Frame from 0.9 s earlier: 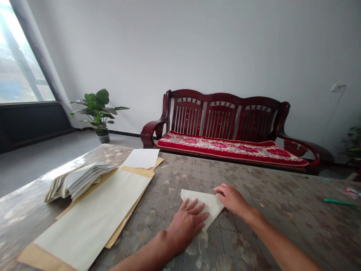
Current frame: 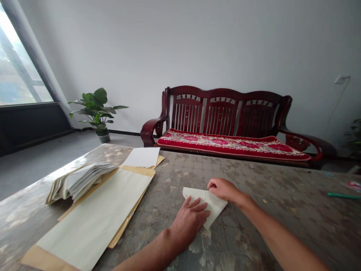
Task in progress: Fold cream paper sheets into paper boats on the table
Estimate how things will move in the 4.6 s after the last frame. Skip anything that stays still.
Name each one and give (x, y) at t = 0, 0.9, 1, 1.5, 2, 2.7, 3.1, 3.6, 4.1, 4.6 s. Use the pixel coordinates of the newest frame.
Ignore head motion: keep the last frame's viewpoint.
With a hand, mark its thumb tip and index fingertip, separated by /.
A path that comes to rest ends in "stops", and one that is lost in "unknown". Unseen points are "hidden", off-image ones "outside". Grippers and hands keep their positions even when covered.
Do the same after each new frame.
folded cream paper sheet: (208, 204) (203, 206) (204, 207) (204, 205) (206, 205) (205, 205) (206, 205) (205, 200) (208, 196) (207, 195)
left hand: (207, 220)/(212, 217) (203, 218)/(209, 218) (203, 216)/(206, 217) (197, 206)/(201, 203) (202, 218)/(204, 203) (196, 221)/(194, 205) (194, 204)/(194, 193) (194, 195)/(193, 194) (199, 198)/(198, 201) (198, 204)/(197, 205)
right hand: (213, 191)/(210, 191) (210, 199)/(207, 200) (209, 199)/(205, 201) (210, 202)/(206, 202) (228, 205)/(217, 203) (226, 216)/(220, 208) (219, 208)/(215, 194) (220, 193)/(221, 193) (220, 198)/(215, 196) (221, 203)/(221, 207)

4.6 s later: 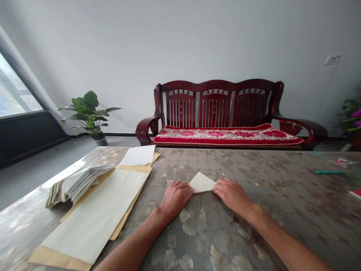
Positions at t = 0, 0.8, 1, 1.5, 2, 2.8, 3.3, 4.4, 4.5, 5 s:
folded cream paper sheet: (202, 184) (201, 184) (201, 183) (202, 185) (203, 184) (202, 183) (201, 183) (203, 180) (202, 178) (202, 173)
left hand: (193, 193)/(193, 194) (188, 189)/(185, 190) (187, 189)/(183, 190) (182, 190)/(193, 178) (193, 194)/(196, 193) (209, 205)/(213, 188) (200, 208)/(201, 189) (188, 188)/(192, 186) (187, 187)/(190, 187) (189, 178)/(190, 185)
right hand: (215, 190)/(216, 194) (216, 185)/(217, 187) (216, 185)/(217, 186) (216, 185)/(216, 180) (219, 184)/(218, 177) (202, 200)/(201, 180) (206, 200)/(208, 183) (216, 189)/(214, 177) (217, 189)/(214, 175) (217, 181)/(214, 173)

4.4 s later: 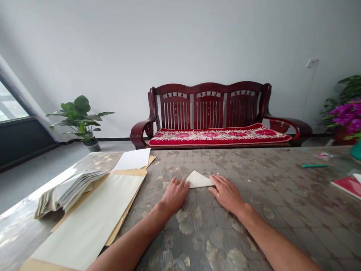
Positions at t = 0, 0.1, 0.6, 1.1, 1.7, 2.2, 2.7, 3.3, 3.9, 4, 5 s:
folded cream paper sheet: (198, 181) (197, 178) (197, 173) (201, 173) (199, 176) (199, 178) (198, 177) (198, 178) (198, 179) (198, 179) (203, 179)
left hand: (184, 189)/(188, 187) (183, 188)/(186, 188) (184, 179)/(186, 186) (189, 178)/(190, 172) (194, 175)/(193, 178) (194, 177)/(192, 180) (192, 178)/(192, 180) (192, 178)/(191, 179) (193, 179)/(192, 180) (195, 180)/(194, 181) (198, 182)/(199, 184)
right hand: (211, 188)/(209, 177) (212, 188)/(209, 175) (211, 180)/(209, 173) (211, 178)/(210, 179) (210, 180)/(206, 181) stops

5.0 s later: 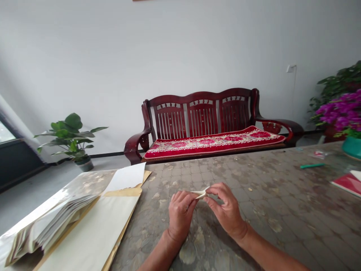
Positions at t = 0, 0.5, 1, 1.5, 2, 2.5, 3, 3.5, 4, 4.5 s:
folded cream paper sheet: (201, 194) (199, 198) (203, 194) (202, 196) (202, 203) (203, 204) (204, 204) (208, 190) (206, 192) (207, 197)
left hand: (196, 198)/(198, 199) (198, 197)/(197, 195) (200, 194)/(201, 196) (199, 193)/(200, 197) (200, 194)/(201, 198) (202, 193)/(203, 196) (204, 195)/(204, 200) (190, 188)/(188, 193) (181, 184)/(189, 184) (203, 194)/(206, 195)
right hand: (207, 196)/(206, 194) (206, 195)/(206, 199) (204, 195)/(205, 199) (206, 194)/(208, 198) (209, 192)/(205, 196) (207, 193)/(207, 196) (208, 193)/(209, 199) (225, 177)/(224, 182) (221, 180)/(222, 187) (206, 196)/(207, 197)

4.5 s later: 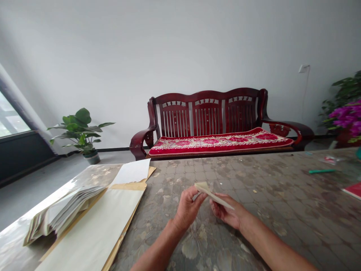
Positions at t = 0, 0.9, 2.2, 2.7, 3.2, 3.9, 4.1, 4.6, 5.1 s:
folded cream paper sheet: (212, 196) (207, 192) (209, 195) (208, 200) (206, 213) (205, 220) (205, 206) (202, 193) (203, 189)
left hand: (207, 192)/(210, 194) (200, 191)/(200, 198) (205, 190)/(210, 185) (204, 184)/(207, 188) (204, 183)/(205, 189) (205, 184)/(207, 197) (204, 198)/(203, 196) (186, 190)/(189, 185) (186, 190)/(183, 184)
right hand: (210, 194)/(210, 195) (215, 187)/(213, 185) (213, 186)/(213, 192) (208, 185)/(211, 184) (213, 187)/(210, 190) (210, 187)/(211, 189) (217, 181)/(218, 184) (218, 185)/(223, 183) (221, 184)/(225, 180)

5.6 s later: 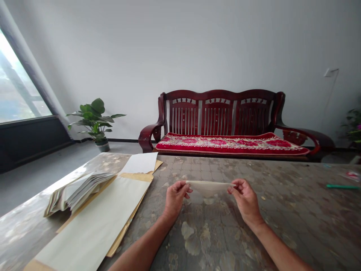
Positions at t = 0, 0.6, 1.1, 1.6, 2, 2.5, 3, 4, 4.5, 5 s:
folded cream paper sheet: (209, 188) (206, 189) (203, 190) (202, 193) (211, 188) (214, 187) (215, 188) (215, 195) (210, 201) (206, 205)
left hand: (191, 184)/(190, 185) (189, 181)/(187, 176) (186, 183)/(186, 177) (192, 190)/(195, 186) (202, 200)/(208, 194) (205, 207)/(213, 200) (206, 208)/(214, 200) (208, 202)/(205, 184) (200, 193)/(209, 191) (194, 200)/(204, 196)
right hand: (229, 186)/(233, 184) (224, 189)/(227, 186) (221, 191)/(224, 189) (220, 187)/(223, 181) (218, 188)/(219, 179) (222, 190)/(218, 178) (222, 191)/(218, 177) (218, 192)/(214, 186) (219, 193)/(214, 182) (218, 203)/(208, 197)

